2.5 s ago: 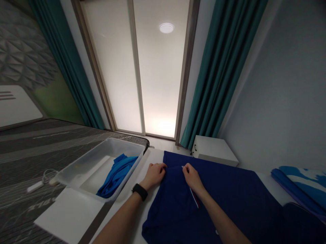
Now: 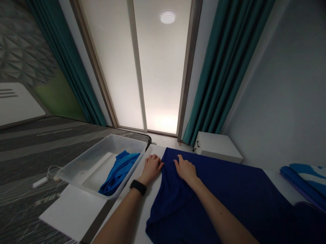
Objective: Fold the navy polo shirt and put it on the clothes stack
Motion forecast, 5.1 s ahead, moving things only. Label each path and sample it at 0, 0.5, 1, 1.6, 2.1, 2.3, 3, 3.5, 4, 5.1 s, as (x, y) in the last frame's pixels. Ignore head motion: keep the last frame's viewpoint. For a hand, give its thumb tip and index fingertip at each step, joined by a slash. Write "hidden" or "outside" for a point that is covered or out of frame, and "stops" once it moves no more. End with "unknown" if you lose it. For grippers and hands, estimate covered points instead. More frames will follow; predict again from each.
navy polo shirt: (219, 200) (220, 201) (218, 198) (216, 194) (216, 194) (216, 195) (218, 196) (217, 195) (217, 195) (219, 197)
left hand: (163, 163)/(161, 165) (162, 163)/(160, 165) (159, 164)/(159, 165) (159, 165)/(159, 166) (159, 164)/(159, 166) (159, 163)/(159, 165) (159, 163)/(159, 164) (159, 163)/(159, 164) (160, 163)/(159, 164) (174, 175)/(175, 165)
right hand: (176, 162)/(178, 157) (181, 166)/(179, 159) (166, 163)/(162, 158) (165, 154)/(164, 149) (172, 157)/(174, 152) (173, 159)/(174, 157) (171, 160)/(170, 160) (170, 160)/(167, 154) (172, 158)/(174, 152) (174, 185)/(175, 171)

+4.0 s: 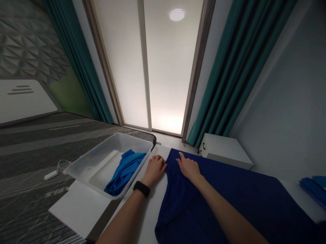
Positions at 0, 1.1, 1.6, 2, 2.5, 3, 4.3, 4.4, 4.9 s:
navy polo shirt: (227, 203) (229, 207) (229, 207) (231, 207) (232, 210) (231, 211) (232, 212) (236, 216) (240, 223)
left hand: (166, 164)/(164, 165) (180, 178)/(182, 167) (182, 182)/(180, 167) (174, 209)/(174, 193) (153, 238)/(162, 232) (159, 243)/(163, 242) outside outside outside
right hand: (179, 160)/(180, 153) (180, 189)/(181, 173) (199, 180)/(196, 174) (198, 180)/(197, 172) (203, 175)/(197, 165) (197, 177)/(192, 169) (197, 219)/(187, 207) (210, 235)/(199, 227) outside

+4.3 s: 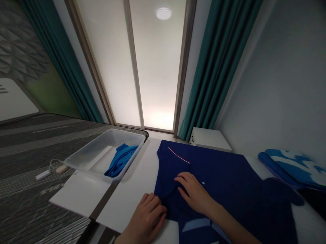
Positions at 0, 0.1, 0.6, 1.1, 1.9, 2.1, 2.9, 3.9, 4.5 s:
navy polo shirt: (205, 176) (207, 179) (210, 183) stops
left hand: (161, 212)/(167, 213) (167, 220)/(176, 219) (169, 221)/(181, 214) (162, 221)/(167, 227) (164, 231)/(171, 233) (160, 232)/(174, 230) (160, 232)/(171, 227) (151, 211)/(159, 202) (153, 206)/(159, 203)
right hand: (181, 186)/(173, 180) (190, 194)/(182, 191) outside/(188, 225) outside/(196, 243) outside outside outside outside/(166, 223) (177, 235)/(166, 223)

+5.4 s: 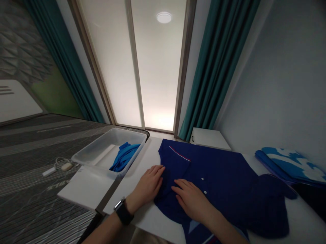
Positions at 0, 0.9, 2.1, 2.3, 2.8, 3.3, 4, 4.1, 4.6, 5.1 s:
left hand: (161, 179)/(166, 170) (168, 190)/(169, 172) (168, 193)/(169, 172) (168, 193)/(169, 171) (166, 185)/(167, 170) (156, 153)/(159, 151) (157, 151)/(158, 152) stops
right hand: (179, 194)/(171, 189) (175, 168)/(175, 159) (160, 156)/(159, 150) (160, 155)/(159, 149) (162, 158)/(163, 150) unknown

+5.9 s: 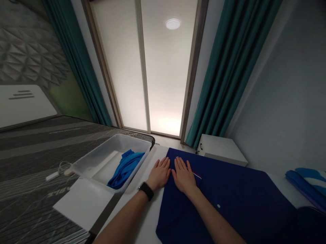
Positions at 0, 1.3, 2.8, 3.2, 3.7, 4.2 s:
navy polo shirt: (219, 198) (220, 199) (224, 205) stops
left hand: (169, 170)/(171, 162) (179, 218)/(176, 185) (229, 243)/(224, 208) unknown
right hand: (172, 170)/(174, 160) (174, 181)/(176, 168) (224, 220)/(219, 200) (224, 221)/(219, 199) (229, 220)/(222, 198) (280, 236)/(264, 213)

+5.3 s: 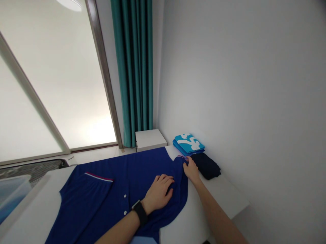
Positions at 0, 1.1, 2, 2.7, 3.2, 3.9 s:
left hand: (171, 190)/(176, 184) (170, 190)/(175, 185) (170, 189)/(175, 182) (177, 193)/(178, 191) (185, 196)/(186, 196) (185, 220)/(189, 201)
right hand: (186, 163)/(186, 157) (183, 174)/(185, 176) (197, 163)/(194, 158) (198, 182)/(197, 171) (203, 166)/(203, 158) (195, 183)/(190, 176)

